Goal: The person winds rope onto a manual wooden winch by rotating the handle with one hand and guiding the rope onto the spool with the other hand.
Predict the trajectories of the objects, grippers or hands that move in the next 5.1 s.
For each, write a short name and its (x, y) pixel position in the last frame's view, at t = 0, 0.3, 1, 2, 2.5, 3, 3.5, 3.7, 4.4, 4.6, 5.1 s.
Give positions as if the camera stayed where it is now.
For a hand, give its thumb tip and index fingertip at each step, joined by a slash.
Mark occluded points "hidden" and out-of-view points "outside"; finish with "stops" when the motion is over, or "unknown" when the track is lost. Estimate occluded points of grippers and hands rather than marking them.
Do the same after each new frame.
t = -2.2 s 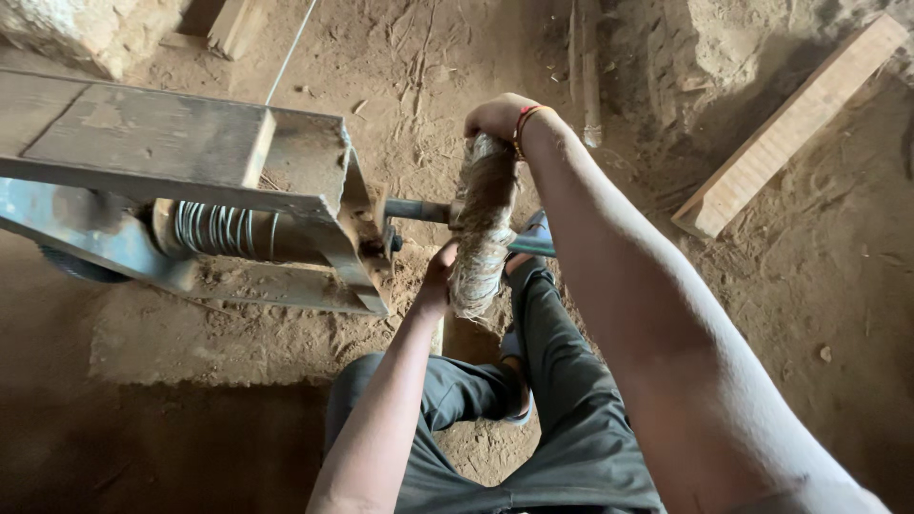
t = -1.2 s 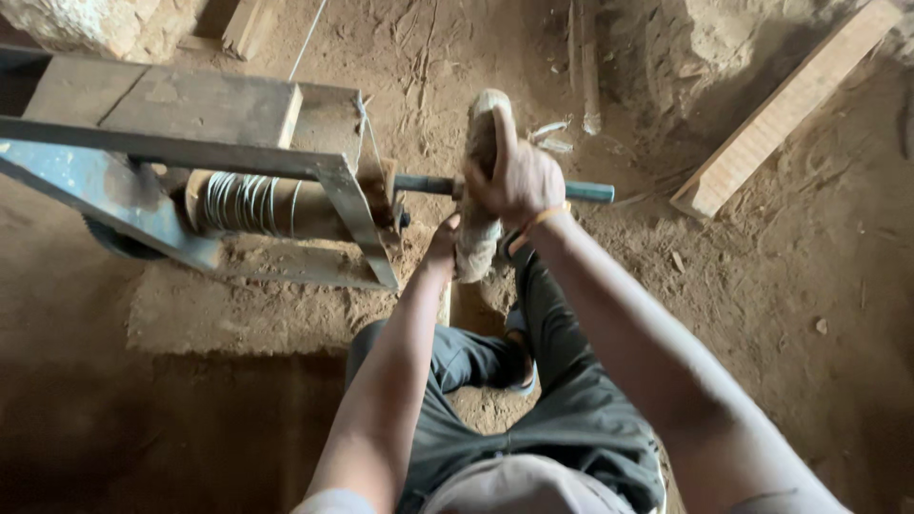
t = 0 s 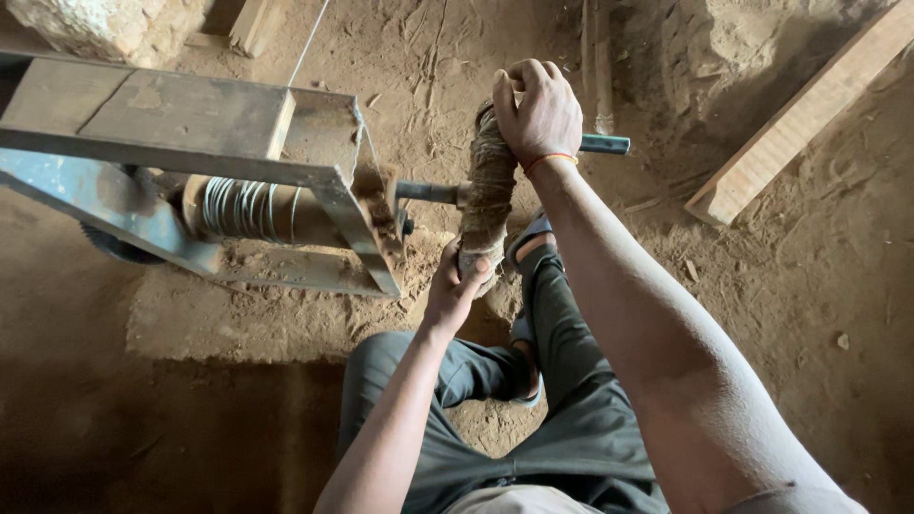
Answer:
left hand: (484, 264)/(477, 236) (499, 265)/(476, 230) (497, 274)/(486, 249) (499, 258)/(489, 248) (500, 247)/(490, 255) (507, 201)/(500, 236) (484, 277)/(456, 225) (484, 287)/(474, 240) (498, 252)/(490, 262) (500, 238)/(491, 259) (516, 215)/(487, 150)
right hand: (502, 74)/(512, 83) (502, 62)/(518, 83) (501, 50)/(520, 78) (518, 93)/(533, 97) (520, 123)/(538, 120) (520, 128)/(530, 129) (516, 129)/(524, 131) (516, 131)/(525, 133) (515, 157)/(520, 158) (511, 168)/(519, 171) (509, 168)/(517, 171)

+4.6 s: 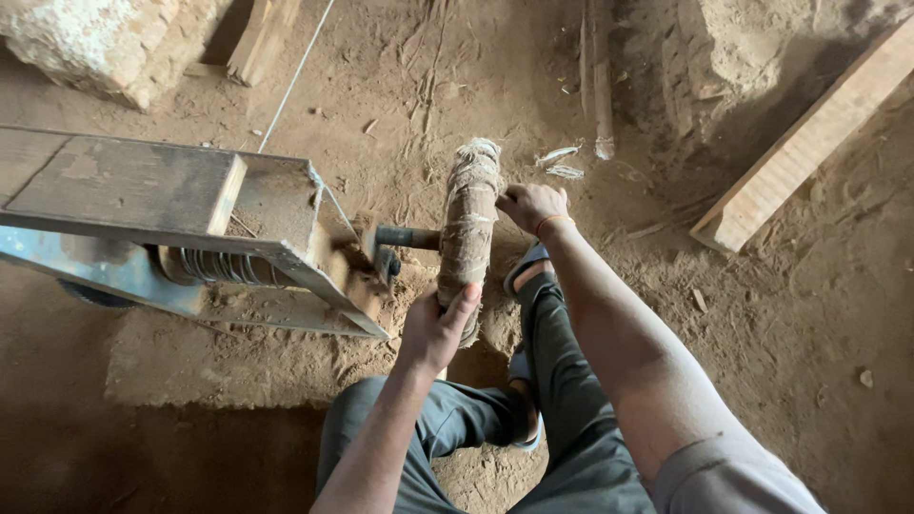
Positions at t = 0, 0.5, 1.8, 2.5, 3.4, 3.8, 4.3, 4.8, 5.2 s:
left hand: (473, 292)/(470, 306) (488, 269)/(450, 208) (476, 211)/(450, 141) (475, 192)/(457, 152) (479, 176)/(468, 160) (478, 166)/(462, 151) (469, 269)/(447, 225) (468, 248)/(454, 178) (468, 232)/(451, 162)
right hand: (498, 201)/(508, 202) (496, 201)/(505, 202) (487, 247)/(501, 233) (487, 259)/(498, 250) (484, 280)/(496, 273) (482, 282)/(495, 276) (481, 303)/(496, 282) (480, 308)/(492, 303) (477, 320)/(494, 311)

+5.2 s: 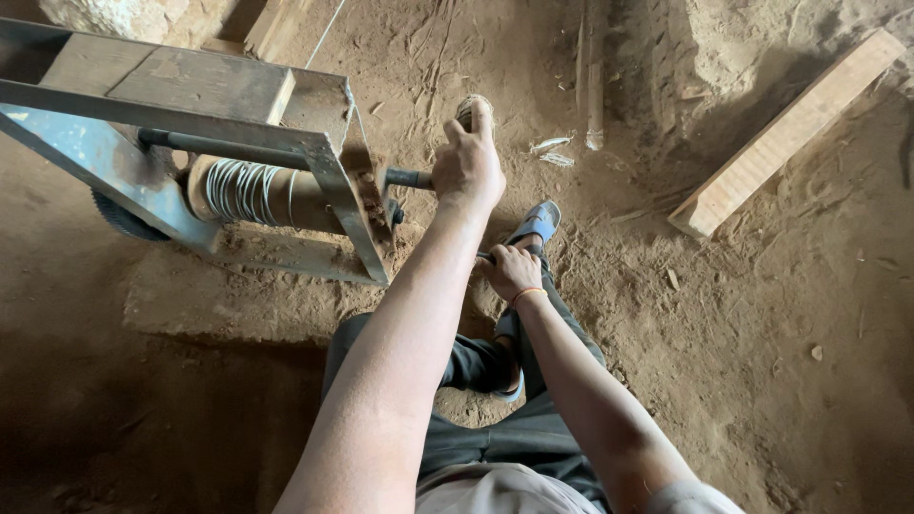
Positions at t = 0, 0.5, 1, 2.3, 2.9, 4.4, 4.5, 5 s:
rope-wrapped winch handwheel with crank handle: (468, 186) (472, 178) (471, 172) (484, 165) (483, 172) (468, 177) stops
left hand: (480, 162)/(471, 96) (492, 138)/(475, 80) (493, 121)/(474, 91) (502, 109)/(496, 110) (500, 102)/(496, 106) (475, 265)/(464, 237) (476, 263)/(467, 237) (454, 250)/(456, 224)
right hand: (478, 261)/(493, 257) (479, 263)/(496, 259) (479, 265)/(495, 255) (452, 177)/(508, 120) (456, 161)/(511, 101) (461, 135)/(504, 84) (462, 130)/(505, 83) (459, 117)/(496, 79)

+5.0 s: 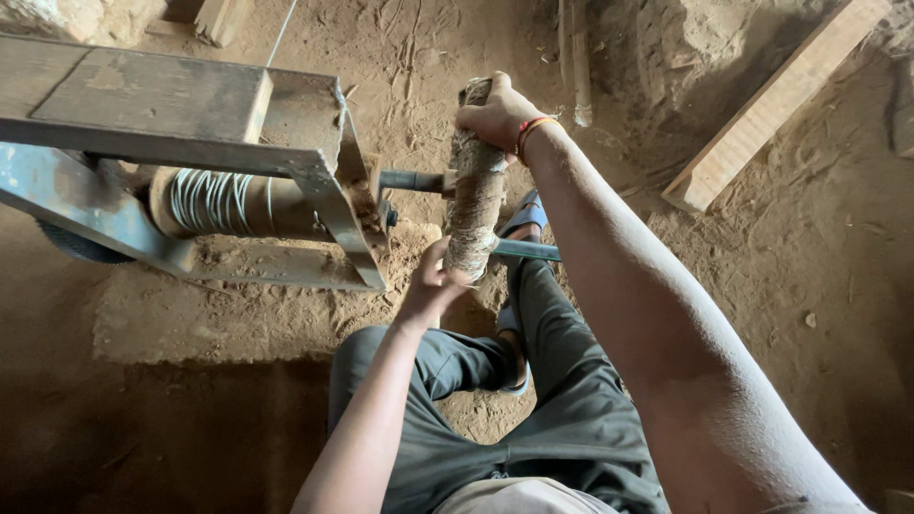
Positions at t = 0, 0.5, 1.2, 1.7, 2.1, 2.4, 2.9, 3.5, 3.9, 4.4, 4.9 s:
left hand: (464, 273)/(460, 239) (464, 218)/(462, 194) (462, 212)/(465, 196) (480, 246)/(480, 205) (474, 242)/(473, 207) (466, 234)/(473, 208) (458, 233)/(468, 216) (456, 228)/(466, 213) (453, 214)/(463, 214) (441, 218)/(447, 206) (461, 207)/(475, 215)
right hand: (460, 121)/(497, 73) (461, 113)/(494, 78) (464, 108)/(488, 89) (465, 105)/(484, 100) (459, 99)/(470, 114) (476, 74)/(493, 81) (457, 227)/(511, 143) (459, 188)/(510, 117) (458, 171)/(508, 107) (461, 153)/(504, 107) (463, 147)/(505, 105)

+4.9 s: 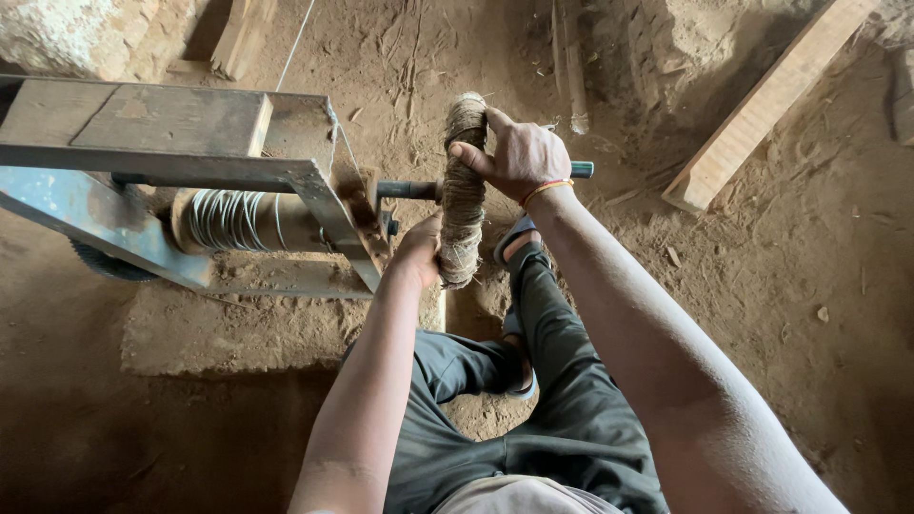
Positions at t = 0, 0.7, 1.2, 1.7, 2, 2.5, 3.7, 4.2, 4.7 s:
left hand: (456, 210)/(469, 217) (446, 215)/(462, 214) (448, 252)/(450, 234) (466, 268)/(465, 245) (470, 260)/(467, 246) (475, 245)/(453, 229) (474, 235)/(473, 236) (474, 229)/(474, 228) (476, 230)/(465, 208)
right hand: (450, 152)/(488, 112) (452, 143)/(489, 117) (459, 119)/(495, 106) (461, 102)/(497, 100) (461, 95)/(502, 96) (465, 86)/(503, 89) stops

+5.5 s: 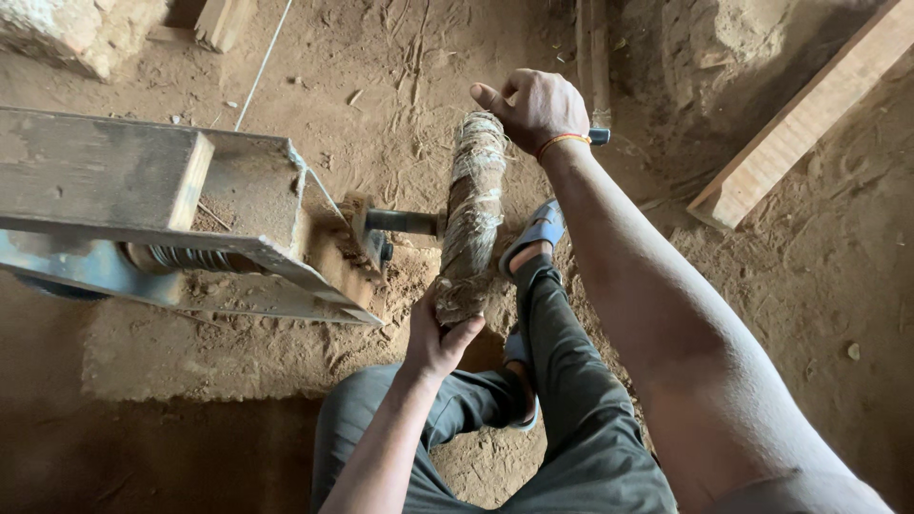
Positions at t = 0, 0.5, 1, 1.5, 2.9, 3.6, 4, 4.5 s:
left hand: (481, 321)/(472, 291) (486, 297)/(474, 280) (479, 295)/(472, 273) (482, 258)/(478, 265) (489, 209)/(454, 136) (494, 198)/(460, 146) (487, 181)/(462, 136) (484, 166)/(465, 128)
right hand: (472, 91)/(510, 105) (480, 85)/(511, 109) (506, 142)/(520, 130) (502, 152)/(515, 148) (501, 175)/(510, 150) (503, 191)/(507, 162) (488, 193)/(510, 166) (490, 196)/(506, 176)

